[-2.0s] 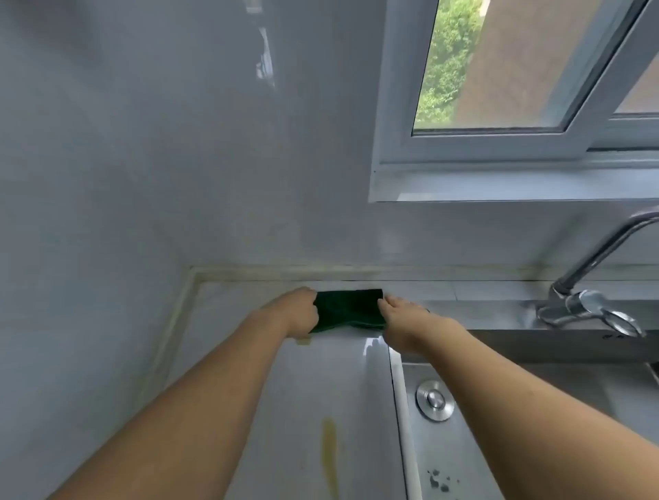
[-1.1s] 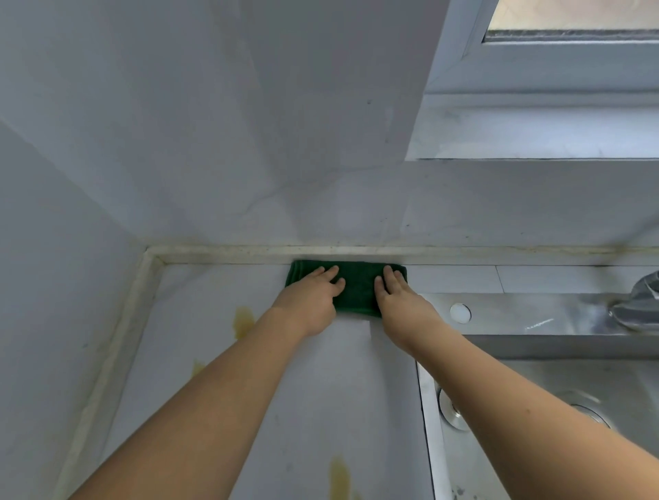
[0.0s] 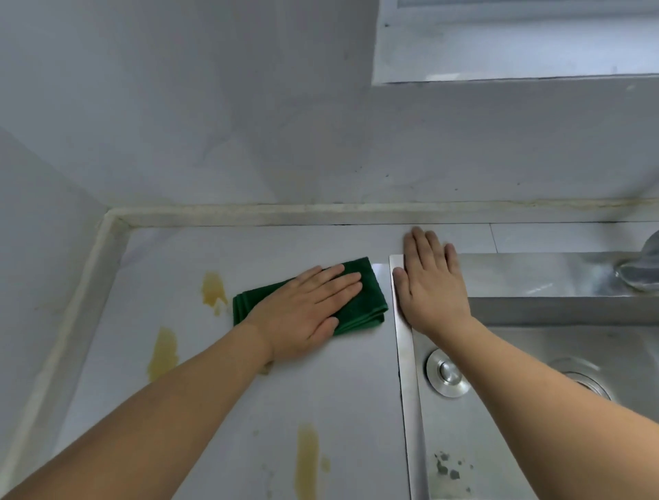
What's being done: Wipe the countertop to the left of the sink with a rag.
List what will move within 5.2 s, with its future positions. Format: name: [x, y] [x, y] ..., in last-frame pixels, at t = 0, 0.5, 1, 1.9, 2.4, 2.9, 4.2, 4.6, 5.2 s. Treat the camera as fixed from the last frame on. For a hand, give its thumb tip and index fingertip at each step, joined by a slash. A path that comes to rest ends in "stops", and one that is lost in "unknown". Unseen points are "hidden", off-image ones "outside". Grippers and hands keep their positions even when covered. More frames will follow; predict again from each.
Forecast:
folded green rag: [311, 303] [320, 307] [355, 287] [368, 309] [347, 336] [304, 311] [299, 373] [287, 296] [264, 383]
left hand: [337, 316]/[357, 279] [347, 293]/[340, 253] [363, 269]/[352, 231] [380, 291]/[368, 251] [357, 317]/[341, 274] [315, 293]/[296, 254] [312, 365]/[297, 316] [297, 288]/[284, 249] [273, 376]/[260, 322]
right hand: [401, 266]/[412, 236] [402, 268]/[412, 234] [401, 269]/[411, 234] [404, 268]/[411, 235] [403, 266]/[414, 233] [378, 298]/[402, 264] [380, 299]/[403, 265] stops

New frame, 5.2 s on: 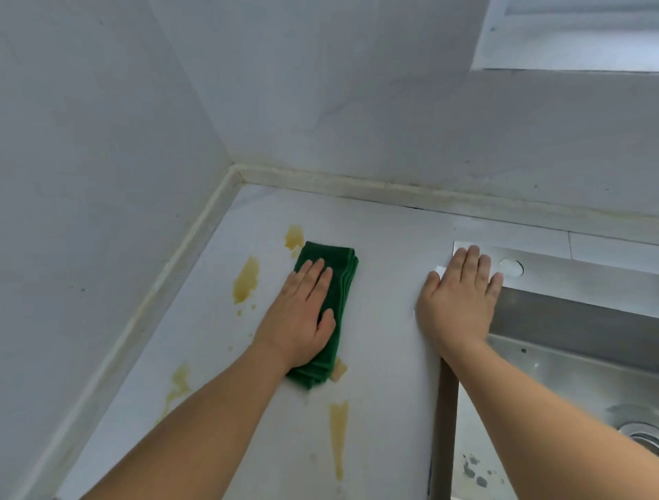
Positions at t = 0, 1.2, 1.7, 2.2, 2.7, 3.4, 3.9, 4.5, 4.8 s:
folded green rag: [320, 314] [321, 233] [292, 310] [290, 258] [276, 258] [255, 272] [256, 241] [249, 219] [225, 273]
left hand: [331, 308]/[327, 267] [326, 229]/[325, 200] [302, 307]/[299, 264] [298, 257]/[293, 221] [283, 253]/[283, 218] [256, 265]/[273, 235] [262, 235]/[269, 209] [256, 210]/[257, 186] [234, 268]/[238, 236]
right hand: [440, 276]/[468, 252] [439, 276]/[467, 253] [439, 276]/[467, 253] [437, 275]/[467, 254] [341, 251]/[365, 223] stops

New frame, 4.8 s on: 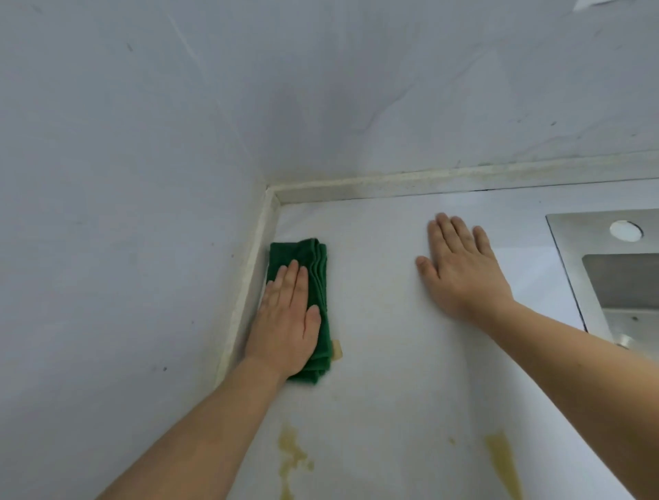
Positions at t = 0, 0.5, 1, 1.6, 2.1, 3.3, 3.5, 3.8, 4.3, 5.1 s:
folded green rag: [299, 309] [311, 251] [303, 322] [304, 254] [289, 328] [295, 306] [292, 319] [265, 452] [269, 448] outside
left hand: [311, 302]/[299, 265] [323, 244]/[306, 215] [323, 316]/[303, 272] [320, 252]/[306, 217] [310, 326]/[292, 277] [315, 292]/[302, 253] [309, 310]/[297, 270] [288, 442]/[277, 377] [290, 433]/[276, 367] outside/[264, 424]
right hand: [424, 254]/[437, 218] [424, 254]/[437, 218] [424, 255]/[437, 219] [424, 254]/[436, 217] [423, 257]/[437, 223] [379, 301]/[387, 261] [379, 301]/[387, 262] [378, 303]/[387, 264] [380, 304]/[388, 266] [375, 354]/[382, 311]

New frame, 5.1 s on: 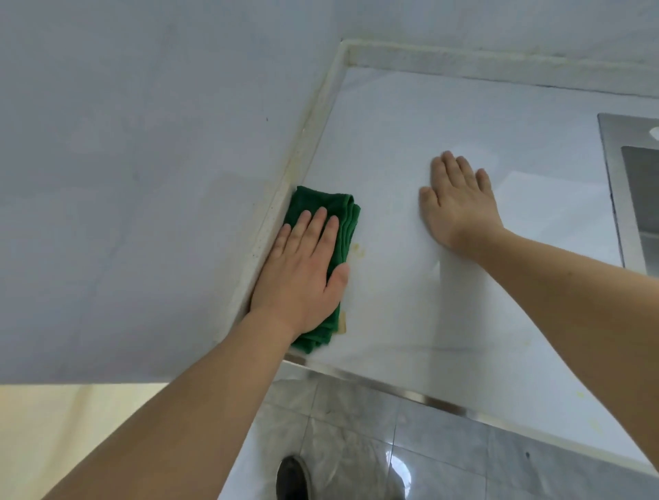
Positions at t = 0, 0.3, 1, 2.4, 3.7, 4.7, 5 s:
folded green rag: [315, 268] [316, 269] [333, 293] [373, 206] [462, 311] [485, 232] [503, 317]
left hand: [342, 260]/[328, 213] [342, 257]/[329, 209] [362, 282]/[345, 235] [398, 191]/[378, 155] [494, 300]/[462, 249] [518, 226]/[490, 185] [537, 307]/[509, 251]
right hand: [429, 187]/[440, 158] [429, 187]/[440, 158] [430, 187]/[441, 158] [508, 169]/[512, 144] [517, 172]/[519, 145] [615, 231]/[622, 201] [616, 230]/[624, 201]

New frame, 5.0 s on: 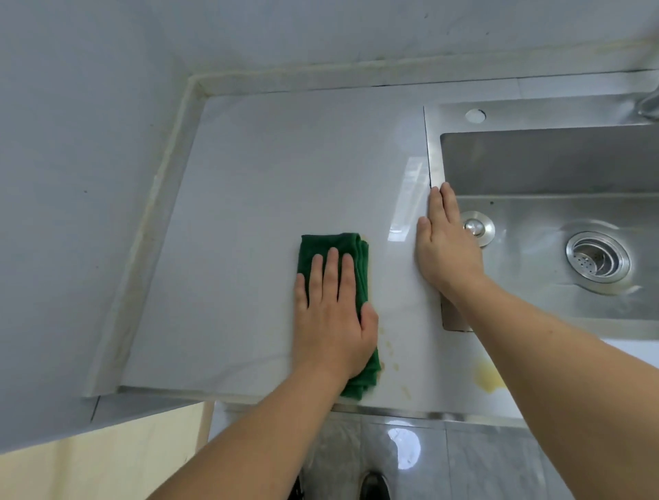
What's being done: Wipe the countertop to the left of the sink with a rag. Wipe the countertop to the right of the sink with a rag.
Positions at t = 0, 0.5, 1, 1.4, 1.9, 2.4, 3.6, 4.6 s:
folded green rag: [338, 314] [355, 222] [368, 293] [383, 188] [385, 349] [408, 256] [493, 385] [512, 373]
left hand: [362, 300]/[341, 254] [374, 215]/[353, 179] [391, 285]/[367, 239] [402, 180]/[385, 146] [408, 342]/[382, 290] [430, 253]/[410, 212] [496, 423]/[549, 387] [518, 427]/[589, 397]
right hand: [427, 217]/[436, 188] [428, 217]/[435, 188] [426, 218]/[435, 188] [428, 217]/[435, 188] [482, 235]/[488, 210] [596, 343]/[595, 309] [658, 356]/[624, 323] outside

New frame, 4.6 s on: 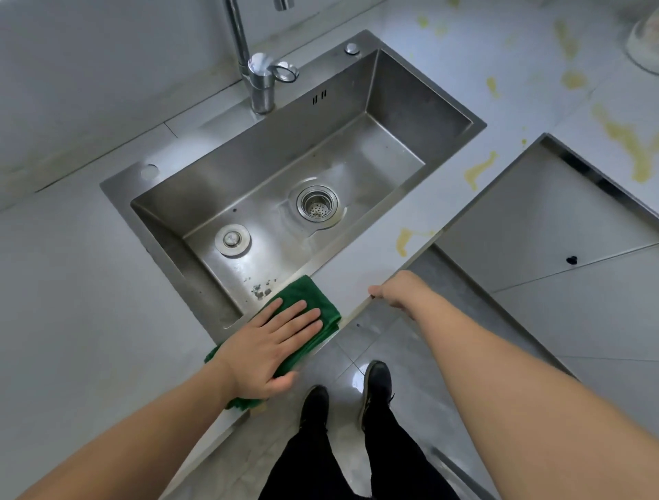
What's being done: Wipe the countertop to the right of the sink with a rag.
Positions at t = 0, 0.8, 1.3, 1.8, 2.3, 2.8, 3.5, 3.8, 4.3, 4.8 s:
folded green rag: [274, 341] [349, 277] [382, 246] [400, 230] [431, 203] [471, 170] [505, 137] [515, 126] [500, 157] [508, 146]
left hand: [298, 368]/[318, 318] [370, 303]/[388, 260] [401, 270]/[419, 228] [418, 251]/[436, 213] [450, 223]/[466, 187] [490, 187]/[506, 154] [525, 151]/[536, 120] [538, 136]/[544, 108] [515, 174]/[527, 144] [529, 157]/[534, 129]
right hand: [370, 287]/[390, 291] [451, 270]/[448, 261] [471, 230]/[454, 192] [488, 202]/[469, 181] [516, 193]/[535, 155] [554, 154]/[562, 127] [555, 122]/[561, 102] [559, 118]/[564, 101] stops

